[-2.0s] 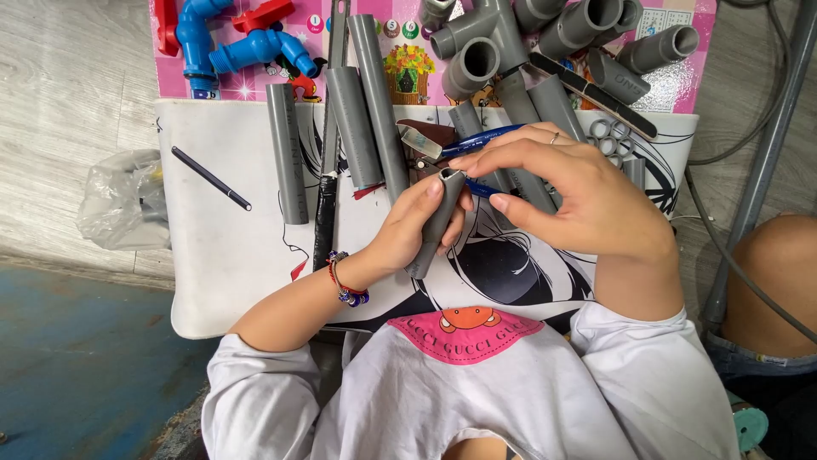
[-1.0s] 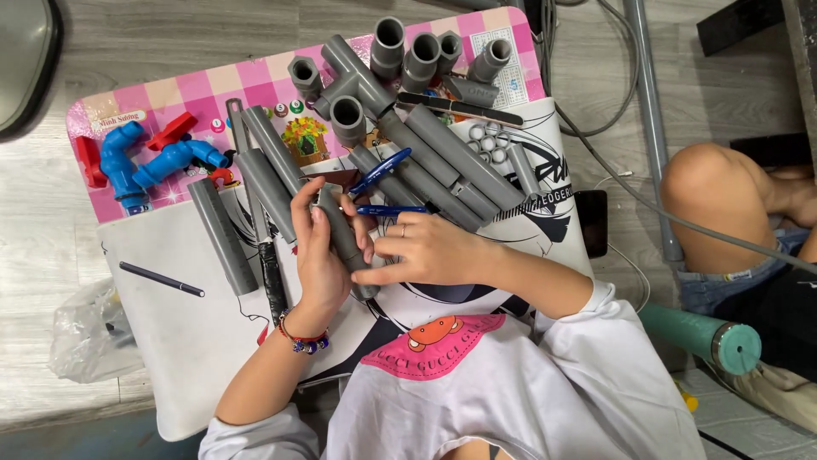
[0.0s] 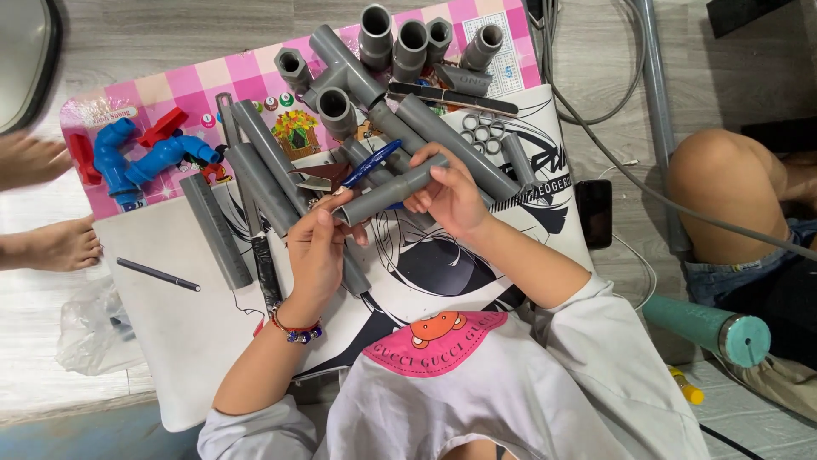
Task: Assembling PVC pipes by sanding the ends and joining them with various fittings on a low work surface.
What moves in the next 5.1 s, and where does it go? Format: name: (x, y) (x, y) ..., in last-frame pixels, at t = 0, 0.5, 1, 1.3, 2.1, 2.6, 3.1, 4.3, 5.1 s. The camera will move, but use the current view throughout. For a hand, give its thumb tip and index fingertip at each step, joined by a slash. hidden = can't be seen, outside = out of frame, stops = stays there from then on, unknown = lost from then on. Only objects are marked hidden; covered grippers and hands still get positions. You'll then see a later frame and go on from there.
short gray PVC pipe with coupling and angled tip: (392, 190) (431, 180) (425, 183) (417, 195) (421, 185) (405, 192) (409, 191) (414, 184) (414, 183)
left hand: (325, 212)/(349, 193) (381, 223)/(383, 223) (380, 222)/(382, 206) (383, 226)/(382, 208) (380, 228)/(382, 209) (353, 219)/(346, 213) (353, 220)/(348, 214) (348, 208)/(350, 212) (365, 242)/(337, 183)
right hand: (434, 168)/(414, 160) (468, 148)/(449, 149) (460, 150)/(442, 155) (450, 161)/(431, 168) (461, 142)/(438, 148) (453, 156)/(429, 158) (459, 155)/(434, 157) (460, 150)/(437, 153) (465, 153)/(440, 152)

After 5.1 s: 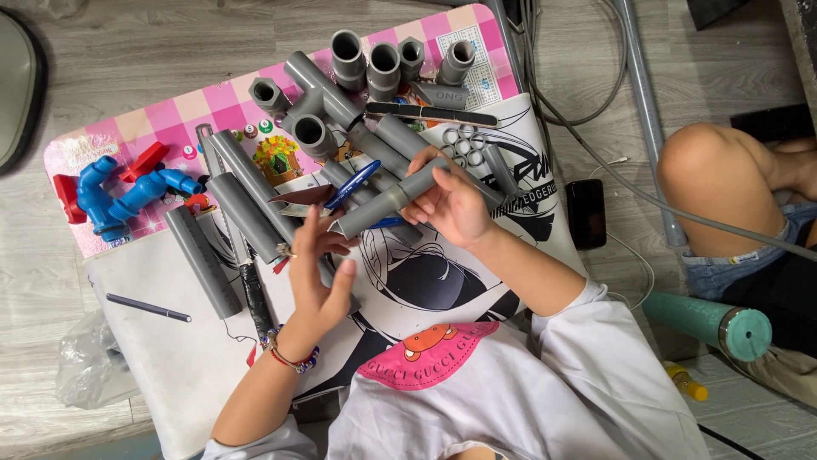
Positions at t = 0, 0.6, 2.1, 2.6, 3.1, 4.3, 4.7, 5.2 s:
short gray PVC pipe with coupling and angled tip: (393, 198) (393, 188) (355, 231) (369, 230) (377, 220) (399, 218) (394, 216) (379, 218)
left hand: (346, 261)/(313, 207) (371, 270)/(320, 204) (280, 241)/(310, 222) (292, 247)/(328, 227) (312, 245)/(341, 218) (343, 258)/(365, 232) (338, 253)/(360, 226) (320, 238)/(344, 223)
right hand: (440, 165)/(417, 165) (443, 159)/(420, 156) (394, 223)/(371, 208) (403, 219)/(381, 206) (408, 212)/(393, 194) (436, 191)/(421, 186) (433, 190)/(419, 183) (413, 202)/(400, 195)

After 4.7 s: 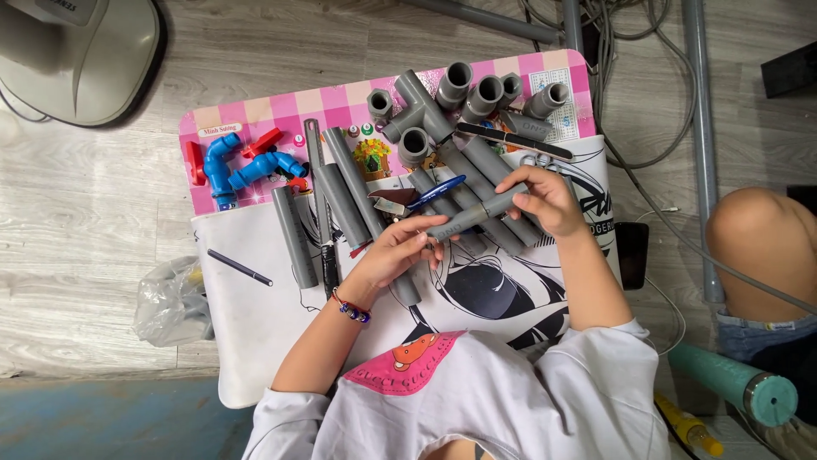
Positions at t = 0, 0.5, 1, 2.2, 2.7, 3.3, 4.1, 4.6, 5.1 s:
short gray PVC pipe with coupling and angled tip: (477, 213) (463, 213) (459, 210) (452, 217) (446, 218) (455, 209) (459, 218) (452, 220) (451, 220)
left hand: (425, 235)/(445, 217) (407, 221)/(428, 213) (397, 206)/(427, 199) (392, 232)/(426, 213) (393, 232)/(423, 216) (410, 230)/(430, 213) (417, 239)/(435, 227) (401, 225)/(426, 221) (402, 242)/(434, 218)
right hand: (517, 197)/(503, 189) (499, 204)/(486, 196) (495, 204)/(480, 197) (485, 192)/(469, 191) (478, 193)/(463, 195) (486, 180)/(473, 176) (487, 185)/(474, 184) (478, 184)/(473, 195) (477, 178)/(471, 187)

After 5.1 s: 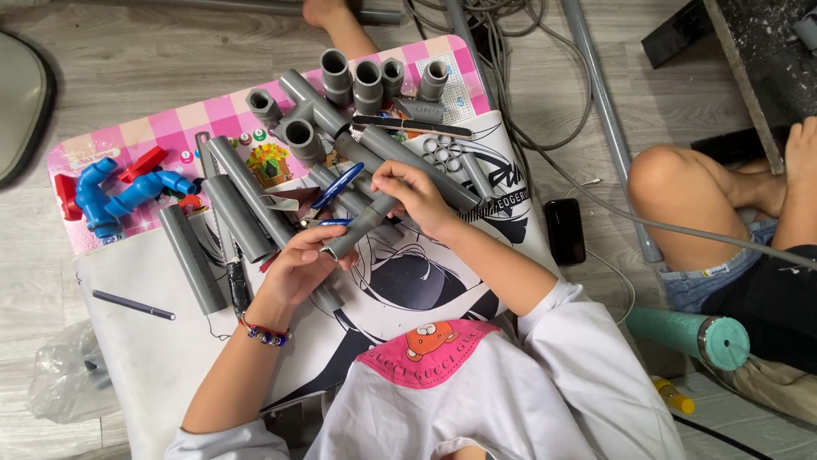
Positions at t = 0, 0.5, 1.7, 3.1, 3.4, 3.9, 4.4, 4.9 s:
short gray PVC pipe with coupling and angled tip: (361, 225) (362, 226) (353, 226) (488, 110) (602, 136) (552, 160) (547, 155) (375, 178)
pink checkered lap table with white printed mat: (296, 233) (296, 233) (296, 233) (296, 233) (296, 233) (293, 222) (293, 228) (309, 216)
left hand: (314, 256)/(344, 226) (312, 265)/(345, 229) (291, 238)/(334, 221) (222, 328)/(242, 227) (1, 249)/outside (83, 230)/(94, 252) (75, 252)/(76, 269) (253, 223)/(265, 161)
right hand: (379, 179)/(376, 189) (376, 180)/(374, 191) (372, 192)/(371, 204) (528, 123)/(513, 114) (596, 169)/(586, 148) (549, 181)/(535, 170) (547, 175)/(534, 163) (406, 181)/(400, 162)

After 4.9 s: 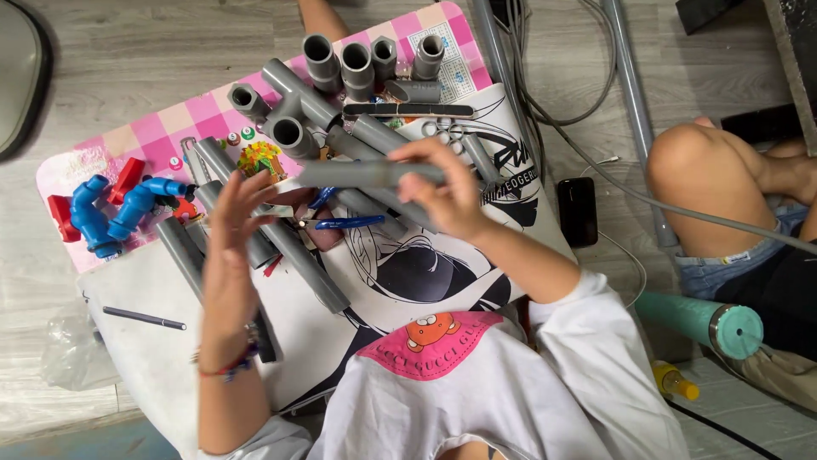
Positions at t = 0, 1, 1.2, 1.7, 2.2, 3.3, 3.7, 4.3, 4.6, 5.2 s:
short gray PVC pipe with coupling and angled tip: (368, 175) (336, 233) (339, 233) (345, 231) (386, 201) (393, 200) (392, 210) stops
left hand: (229, 255)/(239, 171) (303, 234)/(282, 211) (310, 235)/(287, 218) (307, 236)/(276, 238) (351, 250)/(338, 256) (356, 246)/(346, 247) (347, 246)/(339, 254) (350, 243)/(340, 248) (347, 244)/(340, 267) (347, 260)/(357, 280)
right hand: (404, 177)/(395, 153) (354, 247)/(339, 219) (360, 245)/(344, 220) (371, 238)/(358, 218) (406, 188)/(403, 175) (414, 179)/(415, 171) (407, 191)/(415, 185) (407, 190)/(409, 185) (404, 192)/(406, 184) (405, 175)/(400, 176)

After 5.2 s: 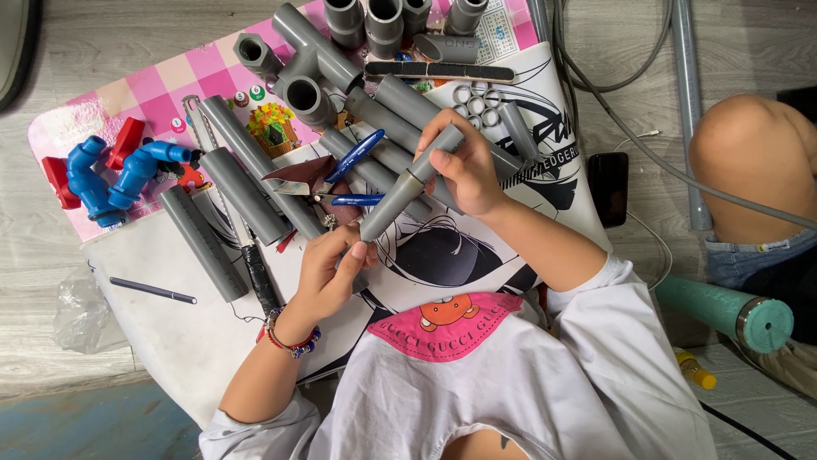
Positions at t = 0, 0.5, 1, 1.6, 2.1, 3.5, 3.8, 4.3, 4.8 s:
short gray PVC pipe with coupling and angled tip: (411, 183) (410, 185) (405, 259) (426, 270) (445, 283) (423, 278) (428, 284) (425, 271) (424, 267)
long plain gray PVC pipe: (416, 107) (416, 107) (416, 107) (416, 107) (416, 107) (416, 107) (416, 107) (475, 122) (588, 108)
left hand: (361, 241)/(372, 262) (356, 245)/(365, 266) (326, 248)/(334, 274) (356, 251)/(357, 274) (355, 249)/(355, 275) (412, 293)/(385, 277) (415, 291)/(391, 277) (417, 280)/(391, 266) (414, 276)/(385, 265)
right hand: (433, 149)/(425, 147) (431, 152)/(424, 150) (418, 285)/(425, 256) (438, 286)/(443, 268) (454, 301)/(462, 278) (476, 195)/(450, 188) (391, 117)/(383, 100) (400, 95)/(385, 68) (439, 104)/(439, 73)

